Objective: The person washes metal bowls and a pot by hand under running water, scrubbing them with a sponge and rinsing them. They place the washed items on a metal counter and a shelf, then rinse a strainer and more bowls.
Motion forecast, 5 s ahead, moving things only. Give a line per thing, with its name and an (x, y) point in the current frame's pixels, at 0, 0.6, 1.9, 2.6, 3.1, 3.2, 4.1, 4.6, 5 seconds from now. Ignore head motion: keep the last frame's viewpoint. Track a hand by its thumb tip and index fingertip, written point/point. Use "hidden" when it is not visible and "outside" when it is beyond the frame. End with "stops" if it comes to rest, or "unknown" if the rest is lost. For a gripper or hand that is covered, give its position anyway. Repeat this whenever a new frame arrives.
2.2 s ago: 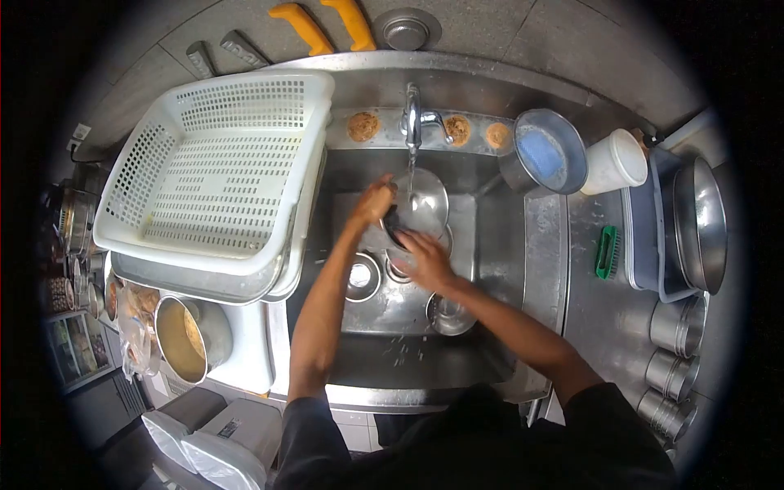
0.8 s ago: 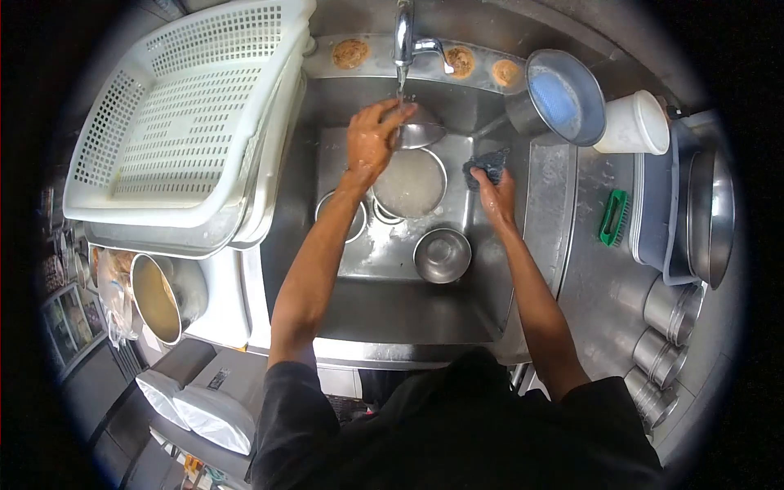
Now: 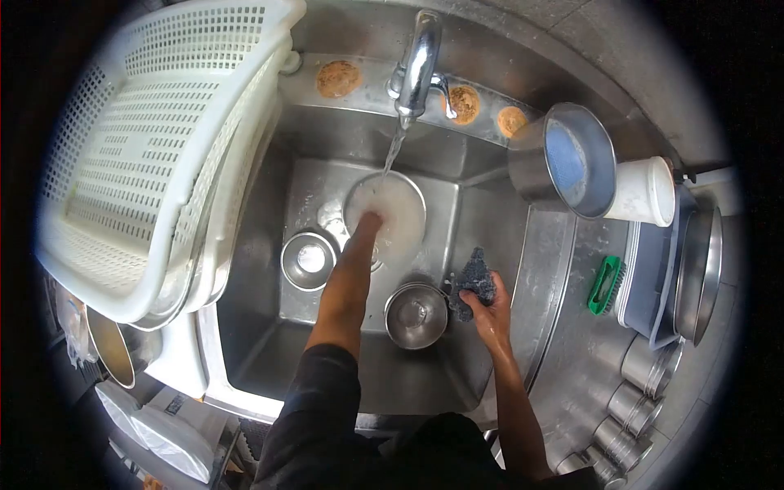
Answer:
dark scouring sponge: (472, 283) (465, 289) (453, 307) (446, 320) (477, 295) (497, 275) hidden hidden hidden
steel pot: (386, 212) (386, 207) (391, 208) (385, 200) (400, 215) (413, 196) (389, 222) (359, 236) (390, 271)
left hand: (387, 217)/(381, 213) (397, 230)/(397, 221) (405, 229)/(402, 229) (410, 226)/(406, 222) (383, 180)/(380, 199) (370, 165)/(374, 184) (327, 186)/(344, 231) (297, 247)/(334, 226) (368, 235)/(369, 258)
right hand: (464, 291)/(471, 278) (455, 295)/(461, 282) (445, 313)/(446, 302) (448, 309)/(442, 304) (489, 295)/(484, 267) (511, 276)/(507, 245) (358, 258)/(355, 215) (415, 242)/(406, 222) (373, 226)/(371, 202)

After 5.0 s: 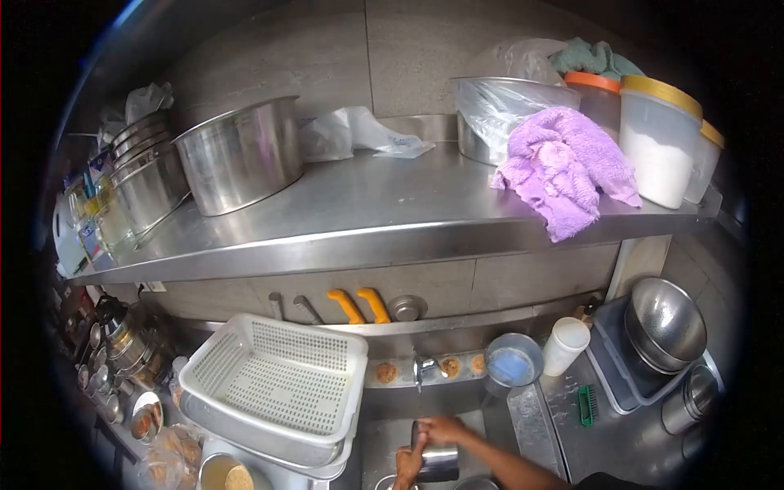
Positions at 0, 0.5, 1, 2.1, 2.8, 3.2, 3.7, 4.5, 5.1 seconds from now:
dark scouring sponge: hidden hidden (471, 428) (424, 439) hidden hidden hidden hidden hidden
steel pot: (436, 453) (426, 441) (423, 438) (440, 414) (432, 418) (436, 431) (438, 434) (430, 428) (451, 413)
left hand: (419, 436)/(423, 451) (405, 435)/(415, 450) (384, 437)/(402, 431) (416, 427)/(399, 405) (423, 439)/(395, 422) (408, 434)/(400, 418) (415, 442)/(401, 426) (401, 420)/(397, 415) (413, 398)/(421, 397)
right hand: (421, 432)/(418, 424) (431, 428)/(439, 410) (472, 409)/(458, 419) (431, 461)/(428, 438) (434, 459)/(427, 450) (429, 460)/(420, 454) (414, 449)/(416, 453) (449, 459)/(442, 451) (478, 419)/(475, 423)

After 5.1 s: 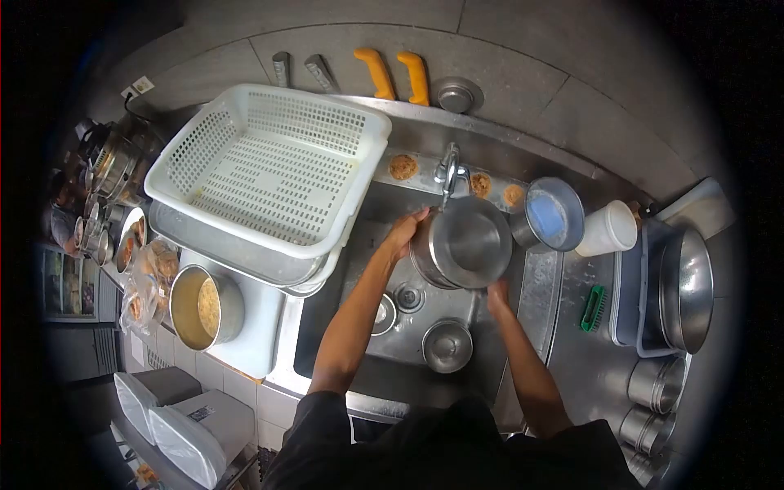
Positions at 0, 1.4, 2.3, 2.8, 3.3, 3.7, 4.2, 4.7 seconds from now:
dark scouring sponge: hidden (542, 405) (514, 404) (480, 390) (476, 382) (468, 378) (429, 368) (487, 357)
steel pot with yellowish residue: (206, 307) (206, 307) (206, 307) (206, 307) (206, 307) (206, 307) (235, 331) (419, 303)
right hand: (487, 263)/(481, 265) (575, 390)/(557, 388) (539, 389)/(525, 390) (495, 373)/(496, 369) (484, 363)/(484, 361) (473, 360)/(472, 357) (432, 350)/(431, 350) (492, 337)/(489, 342)

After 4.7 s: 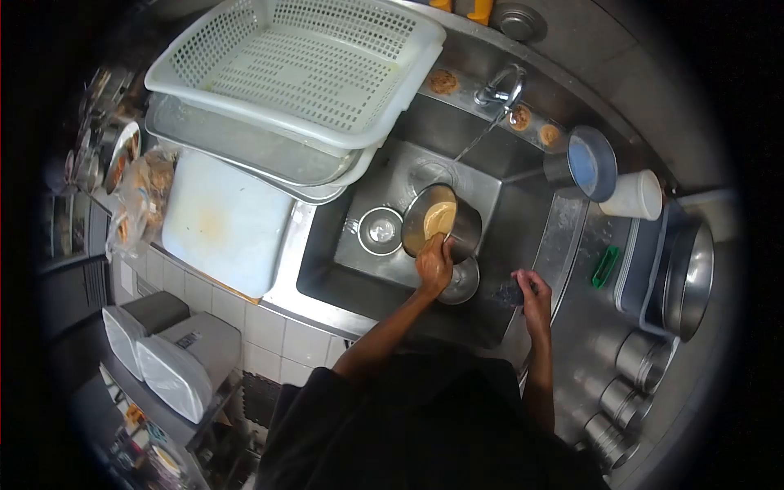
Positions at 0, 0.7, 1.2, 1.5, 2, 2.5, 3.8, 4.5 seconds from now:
dark scouring sponge: (511, 292) (498, 287) (486, 297) (502, 301) (498, 297) (501, 285) hidden hidden
steel pot with yellowish residue: (441, 224) (449, 213) (449, 204) (443, 175) (431, 180) (411, 188) (406, 175) (411, 173)
left hand: (450, 239)/(444, 242) (419, 214)/(421, 216) (424, 201)/(425, 202) (450, 204)/(453, 195) (423, 163)/(416, 163) (398, 176)/(396, 174) (402, 164)/(399, 167) (412, 162)/(414, 161)
right hand: (520, 272)/(514, 276) (497, 269)/(498, 271) (484, 281)/(485, 283) (498, 286)/(501, 287) (500, 287)/(501, 287) (504, 276)/(503, 276) (410, 201)/(413, 191) (397, 207)/(399, 190)

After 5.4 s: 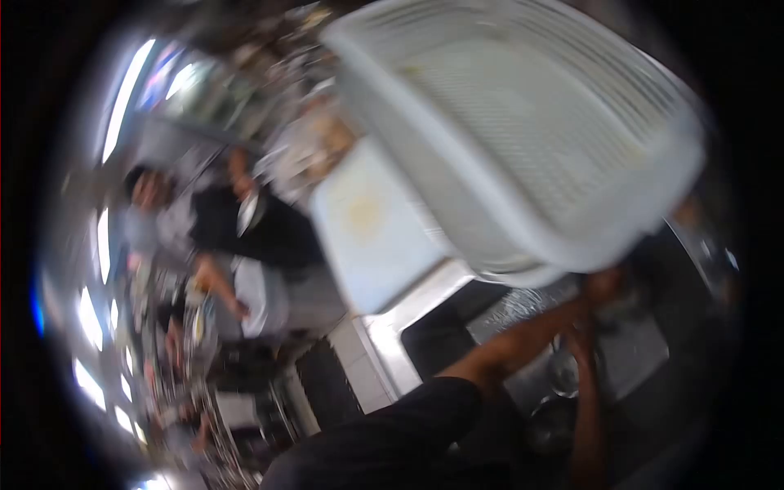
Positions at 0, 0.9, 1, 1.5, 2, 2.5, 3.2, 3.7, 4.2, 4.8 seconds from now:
steel pot with yellowish residue: (615, 294) (628, 310) (630, 311) (631, 331) (610, 382) (609, 384) (608, 382) (604, 383) (607, 377) (602, 371)
small steel bowl: (566, 371) (570, 345) (564, 347) (534, 347) (501, 347) stops
left hand: (611, 274)/(614, 266) (562, 329)/(555, 318) (545, 337)/(542, 324) (464, 341)/(456, 330) (609, 320)/(614, 310) (525, 426)/(521, 422) (626, 361)/(622, 353) (505, 442)/(501, 438) (497, 441)/(501, 433) (651, 377)/(648, 369)
right hand: (570, 324)/(579, 309) (590, 326)/(596, 317) (592, 325)/(597, 320) (596, 353)/(601, 344) (571, 400)/(580, 391) (572, 398)/(578, 388) (572, 398)/(580, 384) (569, 393)/(578, 381) (561, 387)/(576, 373) (570, 377)/(584, 361)

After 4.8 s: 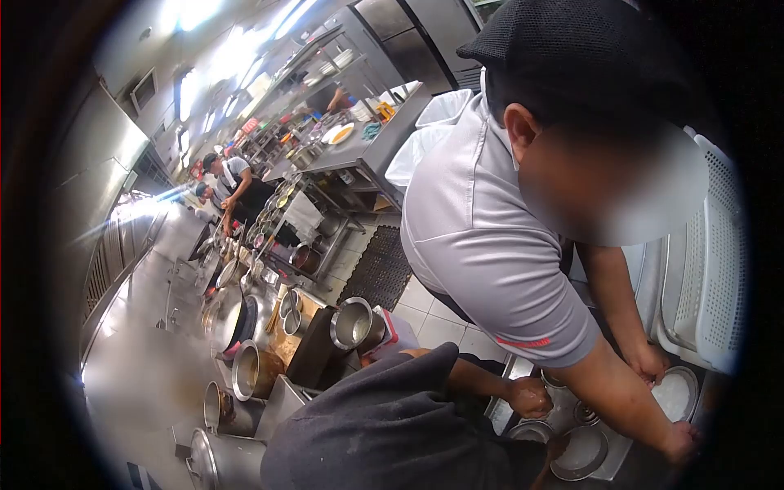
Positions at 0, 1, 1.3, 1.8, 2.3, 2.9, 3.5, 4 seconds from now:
steel pot with yellowish residue: (578, 451) (580, 451) (579, 451) (581, 450) (581, 451) (636, 402) (638, 406) (632, 402)
left hand: (636, 455)/(635, 451) (550, 408)/(552, 404) (550, 409)/(551, 405) (550, 408)/(550, 403) (560, 407)/(563, 399) (644, 384)/(644, 381) (656, 400)/(659, 399) (641, 380)/(639, 377)
right hand: (563, 434)/(577, 434) (562, 432)/(573, 432) (562, 432)/(572, 431) (562, 435)/(571, 432) (561, 434)/(570, 432) (601, 412)/(620, 405) (612, 409)/(619, 407) (601, 405)/(612, 402)

